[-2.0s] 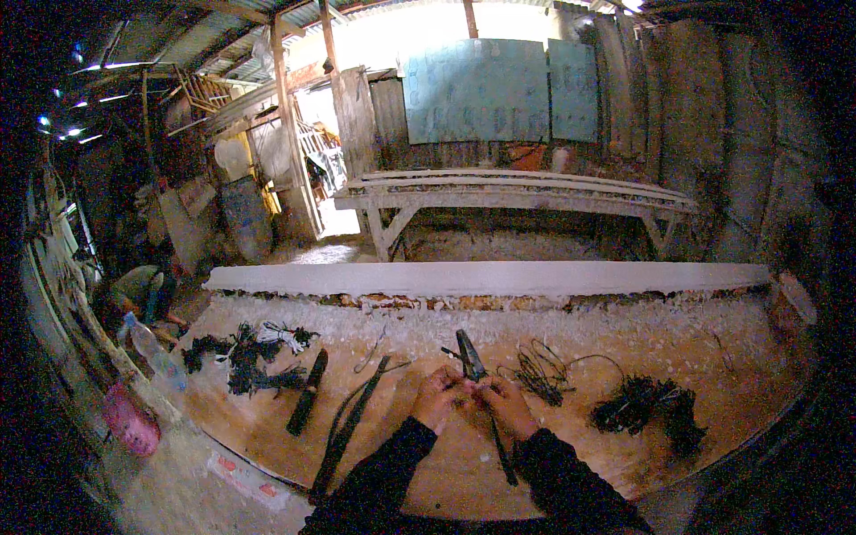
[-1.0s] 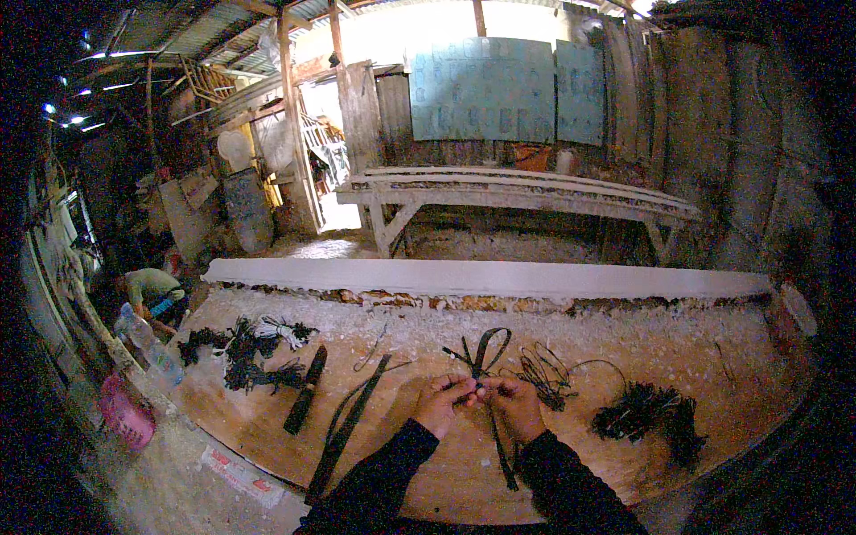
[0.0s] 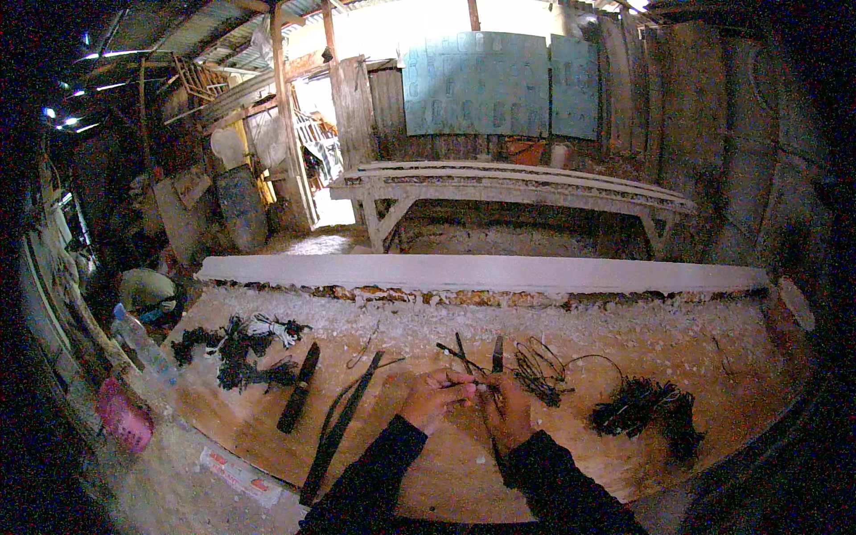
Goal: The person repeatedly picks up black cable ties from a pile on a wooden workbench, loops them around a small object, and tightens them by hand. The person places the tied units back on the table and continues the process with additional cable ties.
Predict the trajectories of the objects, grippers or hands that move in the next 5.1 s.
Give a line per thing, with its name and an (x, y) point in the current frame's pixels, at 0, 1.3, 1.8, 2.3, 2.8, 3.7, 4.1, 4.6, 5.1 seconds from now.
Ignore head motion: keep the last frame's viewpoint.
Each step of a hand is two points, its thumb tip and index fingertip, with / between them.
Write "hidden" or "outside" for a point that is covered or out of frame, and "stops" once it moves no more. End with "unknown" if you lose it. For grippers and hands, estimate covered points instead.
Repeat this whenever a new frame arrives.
black rubber strip tied in a loop: (494, 368) (489, 370) (472, 375) (470, 376) (469, 375) (471, 378) (470, 375) (472, 374) (472, 382)
left hand: (469, 388)/(469, 383) (467, 387)/(458, 377) (464, 386)/(464, 380) (461, 385)/(464, 375) (461, 387)/(463, 381) (458, 373)/(458, 371) (466, 383)/(468, 380) (464, 374)/(463, 377) (472, 383)/(467, 370)

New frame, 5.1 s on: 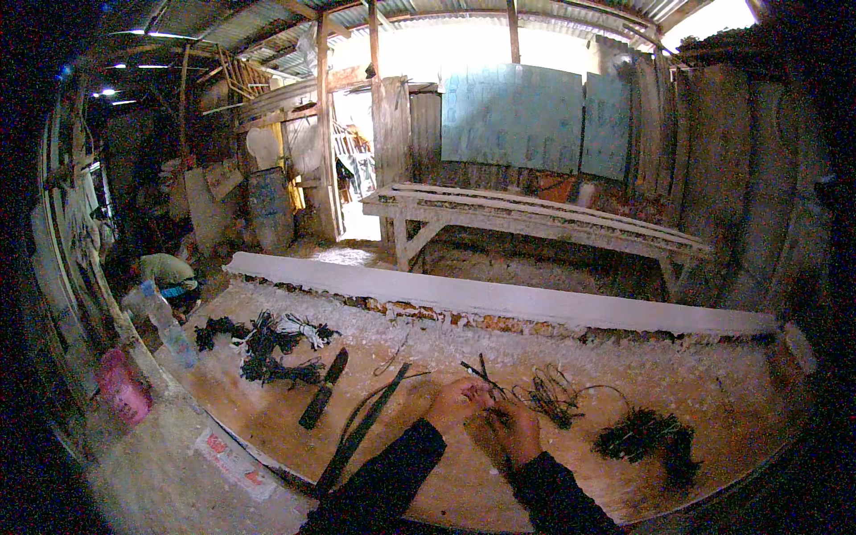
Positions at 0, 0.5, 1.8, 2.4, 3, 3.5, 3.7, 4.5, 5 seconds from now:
black rubber strip tied in a loop: (491, 400) (494, 392) (487, 399) (483, 389) (473, 401) (519, 403) (505, 391) (475, 398) (511, 402)
left hand: (490, 401)/(486, 389) (485, 399)/(489, 390) (477, 397)/(471, 372) (458, 381)/(451, 377) (462, 391)/(459, 385) (497, 426)/(495, 427) (476, 388)/(471, 386) (469, 389)/(464, 387) (496, 418)/(499, 415)
right hand: (492, 417)/(493, 406) (514, 390)/(512, 391) (502, 404)/(510, 388) (511, 397)/(512, 392) (487, 424)/(486, 421) (539, 384)/(544, 387) (530, 384)/(537, 384) (489, 413)/(493, 411) (519, 393)/(521, 387)

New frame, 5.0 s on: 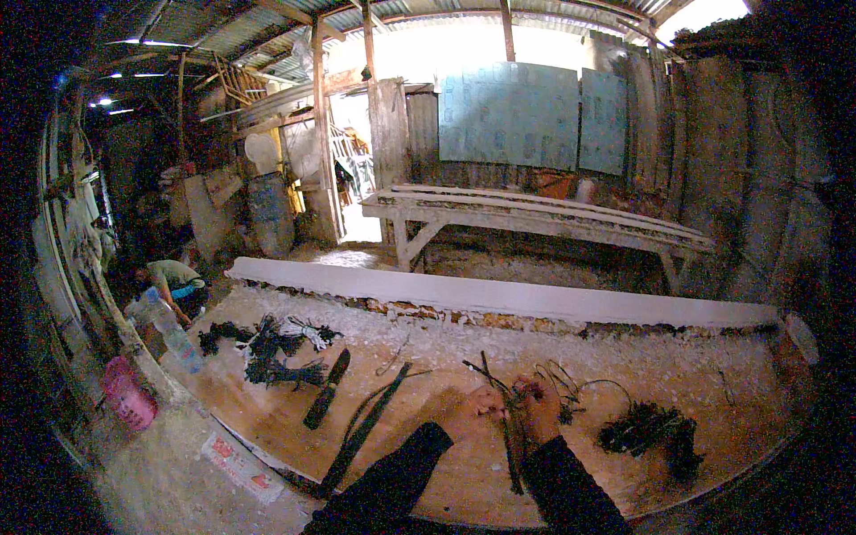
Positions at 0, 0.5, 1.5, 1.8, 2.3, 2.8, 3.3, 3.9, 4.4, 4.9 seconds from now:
black rubber strip tied in a loop: (512, 399) (519, 395) (497, 392) (524, 404) (521, 394) (459, 402) (494, 396) (524, 404) (497, 384) (487, 382)
left hand: (498, 414)/(501, 411) (501, 411)/(500, 404) (477, 387)/(476, 383) (513, 425)/(515, 419) (502, 411)/(502, 407) (449, 374)/(443, 373) (486, 398)/(484, 394) (510, 431)/(516, 425) (474, 379)/(472, 383) (457, 368)/(453, 376)
right hand: (520, 389)/(521, 383) (542, 376)/(546, 367) (506, 397)/(512, 399) (530, 389)/(536, 389) (541, 382)/(544, 374) (469, 436)/(465, 429) (506, 398)/(511, 400) (534, 380)/(532, 373) (526, 385)/(530, 386) (514, 390)/(515, 390)

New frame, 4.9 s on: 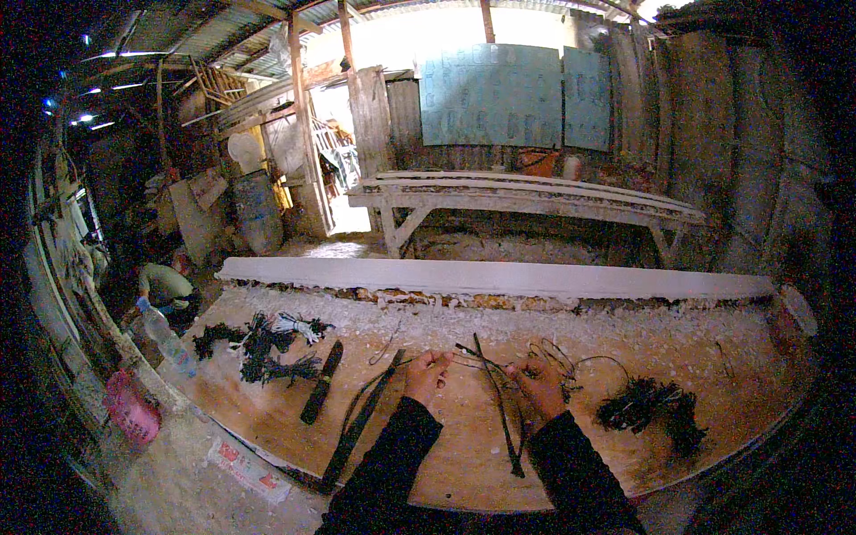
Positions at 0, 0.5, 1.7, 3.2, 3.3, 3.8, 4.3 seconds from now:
long black rubber strip: (500, 404) (500, 404) (500, 404) (492, 380) (499, 378) (497, 352) (468, 337)
left hand: (450, 353)/(447, 361) (437, 348)/(436, 356) (468, 379)/(474, 369) (478, 365)/(480, 360) (485, 365)/(487, 359) (473, 341)/(478, 329) (423, 322)/(424, 312)
right hand: (510, 372)/(511, 371) (492, 387)/(496, 387) (490, 406)/(491, 395) (499, 394)/(505, 389) (506, 379)/(509, 362) (518, 374)/(521, 363) (532, 357)/(530, 357)

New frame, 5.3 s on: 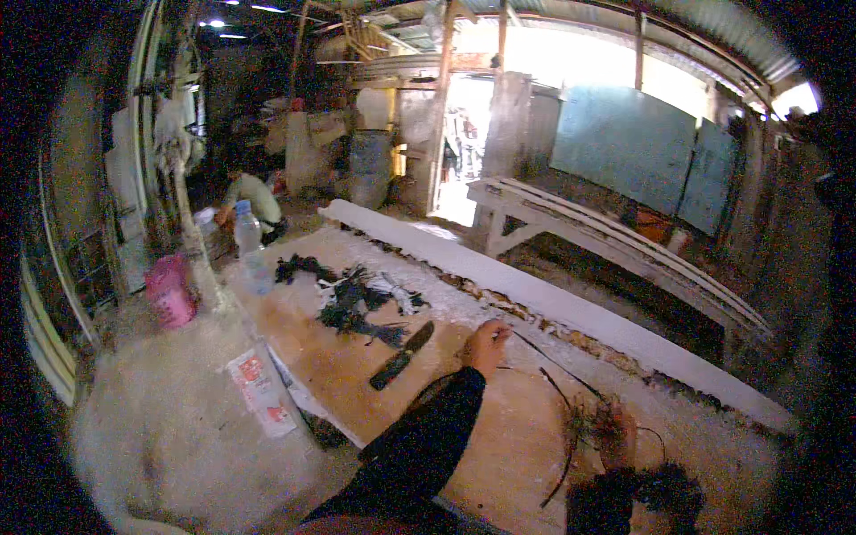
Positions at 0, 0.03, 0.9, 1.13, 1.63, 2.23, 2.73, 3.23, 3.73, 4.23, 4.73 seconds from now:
long black rubber strip: (558, 362) (557, 362) (578, 370) (611, 326) (618, 329) (607, 329) (616, 332) (606, 330) (587, 330) (570, 320) (574, 326)
left hand: (507, 333)/(507, 330) (505, 333)/(504, 331) (515, 350)/(514, 346) (549, 375)/(547, 370) (572, 400)/(568, 395) (573, 405)/(570, 403) (572, 400)/(569, 402) (570, 405)/(568, 406) (566, 403)/(566, 405) (565, 391)/(566, 393) (562, 396)/(565, 395)
right hand: (622, 402)/(613, 404) (620, 403)/(611, 406) (644, 404)/(639, 397) (627, 398)/(624, 398) (592, 409)/(592, 407) (582, 409)/(584, 406) (582, 408)/(583, 408) (577, 410)/(578, 409) (575, 412)/(577, 411) (573, 412)/(578, 400) (567, 418)/(574, 399)

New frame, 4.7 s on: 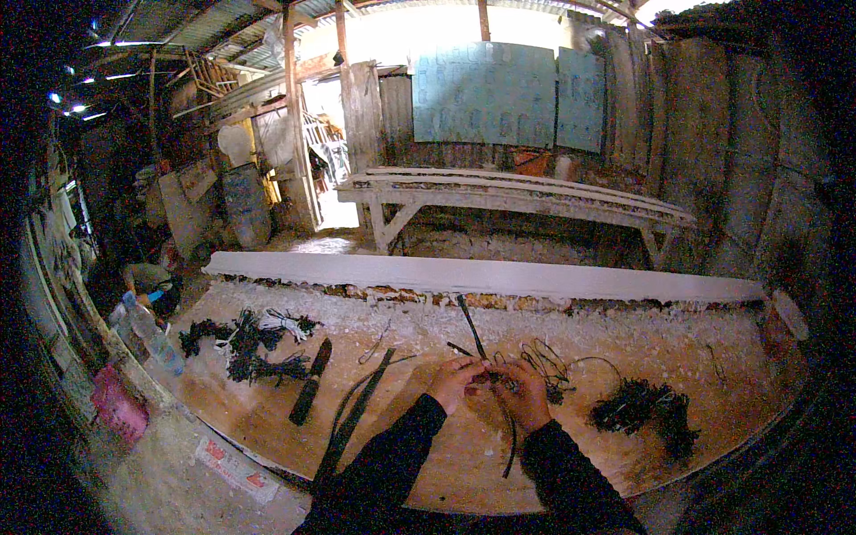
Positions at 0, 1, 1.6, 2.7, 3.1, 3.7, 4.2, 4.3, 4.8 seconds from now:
long black rubber strip: (460, 297) (453, 294) (459, 297) (457, 310) (503, 308) (488, 310) (516, 301) (514, 342) (551, 324)
left hand: (482, 367)/(485, 363) (483, 359)/(486, 362) (490, 368)/(490, 369) (494, 368)/(487, 366) (499, 374)/(486, 370) (498, 374)/(490, 368) (506, 371)/(505, 367) (508, 365)/(510, 362) (518, 363)/(517, 349)
right hand: (495, 386)/(492, 366) (497, 385)/(495, 370) (501, 379)/(502, 373) (500, 373)/(501, 375) (505, 373)/(501, 375) (510, 370)/(506, 372) (516, 370)/(520, 366) (520, 366)/(516, 365) (521, 352)/(518, 345)

